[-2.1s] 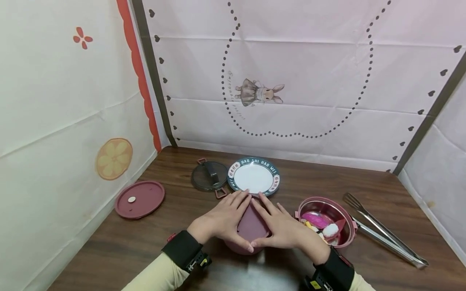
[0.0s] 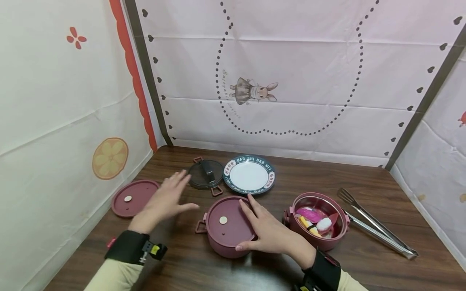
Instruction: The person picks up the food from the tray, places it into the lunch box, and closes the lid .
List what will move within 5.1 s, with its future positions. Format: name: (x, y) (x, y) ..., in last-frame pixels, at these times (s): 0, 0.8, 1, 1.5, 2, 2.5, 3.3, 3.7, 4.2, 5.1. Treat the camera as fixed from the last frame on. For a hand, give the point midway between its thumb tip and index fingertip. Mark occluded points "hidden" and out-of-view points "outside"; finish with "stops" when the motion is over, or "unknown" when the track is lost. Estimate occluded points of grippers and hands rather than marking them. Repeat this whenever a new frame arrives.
pink inner lid with white valve: (135, 197) (140, 195) (142, 193) (171, 170) (228, 152) (240, 155) (243, 159) (247, 161) (280, 173) (318, 211)
left hand: (186, 191) (137, 210) (135, 206) (160, 185) (211, 169) (223, 172) (226, 175) (231, 177) (261, 188) (293, 224)

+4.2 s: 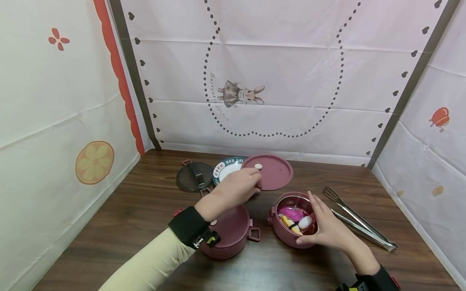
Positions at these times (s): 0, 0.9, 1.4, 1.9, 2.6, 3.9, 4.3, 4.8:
pink inner lid with white valve: (267, 172) (303, 209) (301, 212) (299, 213) (298, 213) (299, 213) (293, 194) (244, 193)
pink steel-lined lunch box tier: (296, 220) (296, 220) (296, 220) (296, 220) (296, 220) (296, 231) (289, 215) (239, 217)
left hand: (251, 188) (282, 223) (280, 225) (282, 209) (282, 212) (273, 211) (266, 194) (218, 192)
right hand: (292, 214) (308, 210) (296, 211) (296, 211) (290, 214) (303, 218) (296, 203) (250, 200)

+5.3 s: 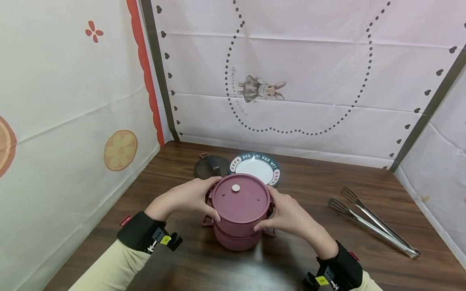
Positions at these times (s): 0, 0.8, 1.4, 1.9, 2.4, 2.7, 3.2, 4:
left hand: (215, 196) (212, 197) (203, 210) (205, 212) (205, 211) (205, 214) (206, 213) (206, 217)
right hand: (247, 204) (249, 198) (256, 207) (263, 214) (261, 218) stops

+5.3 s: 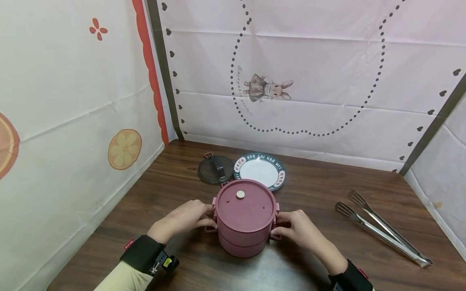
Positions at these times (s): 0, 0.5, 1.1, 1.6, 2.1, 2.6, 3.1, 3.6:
transparent gray lid with handle and pink latches: (216, 170) (216, 170) (219, 170) (215, 172) (203, 165) (213, 159) (246, 190) hidden
left hand: (210, 221) (207, 186) (207, 162) (206, 170) (197, 159) (214, 147) (246, 175) unknown

